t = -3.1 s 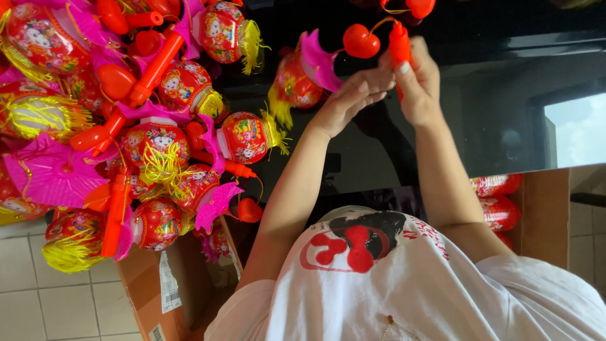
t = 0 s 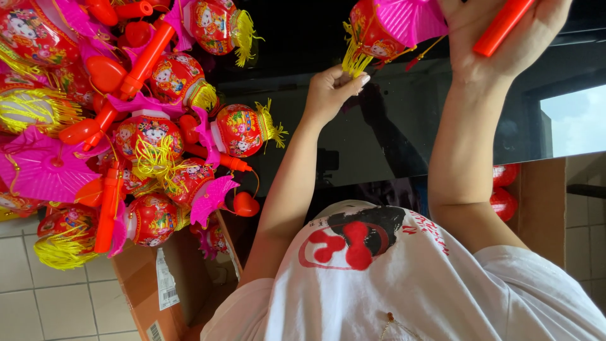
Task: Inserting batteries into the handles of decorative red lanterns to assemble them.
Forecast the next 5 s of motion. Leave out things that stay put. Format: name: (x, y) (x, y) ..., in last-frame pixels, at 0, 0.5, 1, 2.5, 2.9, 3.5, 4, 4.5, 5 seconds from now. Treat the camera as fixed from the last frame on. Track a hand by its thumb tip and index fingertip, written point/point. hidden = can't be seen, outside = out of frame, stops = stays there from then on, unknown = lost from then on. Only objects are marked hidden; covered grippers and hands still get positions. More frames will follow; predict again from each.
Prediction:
red lantern with pink roof and yellow tassel: (383, 28) (377, 36) (374, 66) (341, 57) (340, 53) (344, 53) (339, 54) stops
red plastic lantern handle tube: hidden hidden (498, 37) (402, 57) (397, 53) (400, 55) (399, 52) (396, 51) (393, 52)
left hand: (365, 79)/(363, 79) (351, 73)/(350, 62) (310, 55)/(313, 35) (335, 88)/(324, 40) (330, 70)/(327, 37) (337, 80)/(320, 33) (334, 79)/(320, 35) (331, 71)/(317, 34) (330, 68)/(317, 33)

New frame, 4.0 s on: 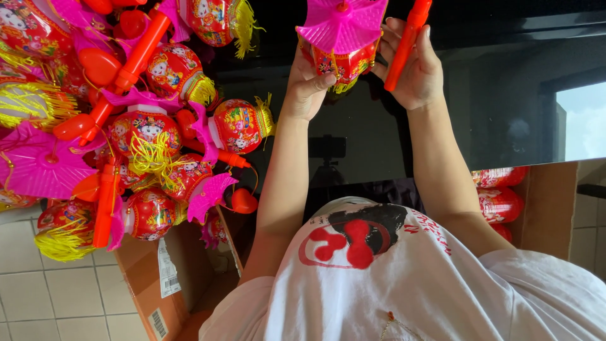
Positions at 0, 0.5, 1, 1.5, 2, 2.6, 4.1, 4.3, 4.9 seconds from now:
red lantern with pink roof and yellow tassel: (340, 49) (338, 45) (339, 45) (341, 45) (341, 46) (352, 57) (345, 50) (343, 50) (353, 58)
left hand: (334, 76)/(321, 28) (331, 68)/(318, 27) (331, 64)/(318, 26) (332, 66)/(322, 25) (332, 65)/(321, 26) (340, 90)/(331, 37) (336, 78)/(316, 20) (331, 80)/(322, 25) (354, 99)/(321, 29)
right hand: (427, 29)/(388, 25) (422, 25)/(385, 21) (418, 26)/(381, 24) (419, 25)/(381, 24) (417, 25)/(380, 25) (431, 30)/(394, 21) (419, 31)/(379, 25) (415, 31)/(375, 25) (398, 55)/(383, 42)

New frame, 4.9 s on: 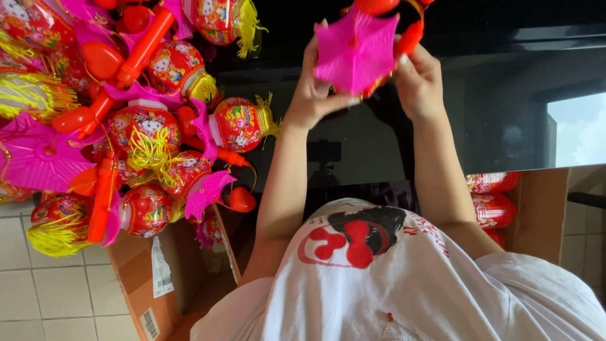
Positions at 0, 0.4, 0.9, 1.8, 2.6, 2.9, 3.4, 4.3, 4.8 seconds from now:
red lantern with pink roof and yellow tassel: (355, 59) (355, 104) (353, 154) (325, 91) (322, 69) (303, 26) (282, 6) stops
red plastic lantern handle tube: (405, 47) (416, 103) (412, 139) (383, 108) (402, 68) (384, 75) (369, 74) stops
left hand: (355, 99)/(324, 29) (358, 140)/(335, 92) (331, 170)/(333, 183) (308, 88)/(320, 93) (411, 80)/(392, 44) (376, 53)/(390, 39) (356, 52)/(366, 35) (340, 44)/(353, 40) (338, 43)/(352, 40)
right hand: (399, 57)/(385, 43) (405, 130)/(405, 104) (403, 161)/(394, 178) (392, 85)/(363, 87) (397, 79)/(413, 50) (380, 89)/(390, 83) (376, 92)/(369, 89) (385, 91)/(368, 101) (384, 91)/(377, 98)

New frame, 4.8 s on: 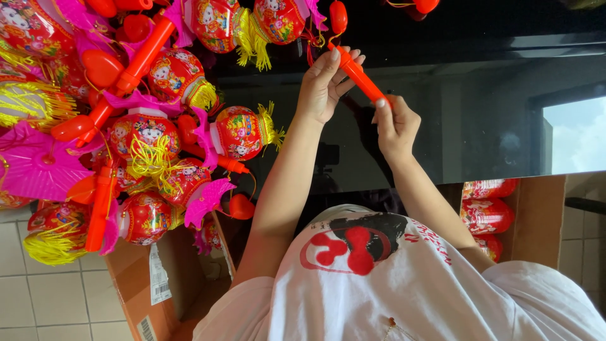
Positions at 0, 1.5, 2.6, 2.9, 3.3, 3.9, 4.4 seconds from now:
red plastic lantern handle tube: (365, 83) (367, 86) (366, 84) (366, 85) (360, 89) (334, 114) (352, 92)
blue and white AA battery: hidden hidden hidden hidden (331, 60) (321, 74) (327, 83)
left hand: (336, 54)/(349, 50) (329, 51)/(345, 47) (326, 51)/(340, 48) (326, 51)/(341, 48) (313, 47)/(336, 47) (307, 49)/(333, 44) (322, 49)/(341, 51)
right hand: (381, 100)/(374, 106) (375, 104)/(377, 98) (380, 104)/(380, 104) (382, 104)/(368, 110) (370, 109)/(375, 99) (345, 131)/(343, 126) (362, 94)/(361, 77)

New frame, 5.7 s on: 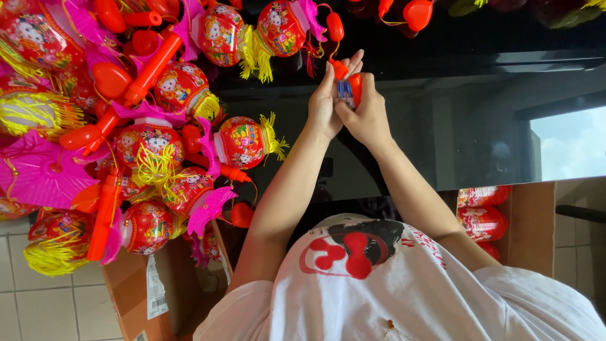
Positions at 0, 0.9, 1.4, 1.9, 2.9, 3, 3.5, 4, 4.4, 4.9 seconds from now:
red plastic lantern handle tube: (356, 89) (378, 63) stops
blue and white AA battery: (341, 91) (368, 63) stops
blue and white AA battery: (347, 89) (373, 59) (377, 51) stops
left hand: (328, 63)/(353, 64) (318, 58)/(334, 60) (323, 58)/(336, 63) stops
right hand: (343, 102)/(352, 90) (365, 72)/(382, 44) (368, 72)/(381, 49) stops

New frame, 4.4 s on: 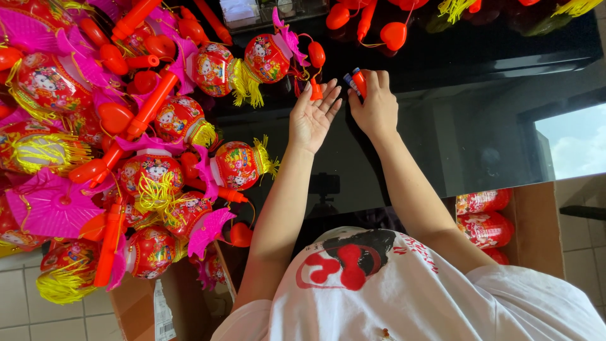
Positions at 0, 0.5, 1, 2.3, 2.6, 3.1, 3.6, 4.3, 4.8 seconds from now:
red plastic lantern handle tube: (359, 83) (360, 84) (361, 85) (349, 121) (350, 121) (348, 118) (350, 117) (345, 111) (352, 116)
left hand: (308, 85)/(324, 87) (308, 84)/(325, 87) (319, 89)/(328, 86) (322, 87)/(331, 80) (324, 89)/(330, 79) (326, 90)/(328, 78) (323, 92)/(326, 77) (326, 94)/(326, 79) (328, 96)/(329, 81)
right hand: (350, 91)/(362, 74) (350, 92)/(362, 74) (347, 90)/(363, 74) (347, 127)/(349, 121) (349, 128)/(354, 120) (348, 125)/(353, 113) (347, 125)/(360, 115) (358, 121)/(360, 105) (349, 122)/(360, 111)

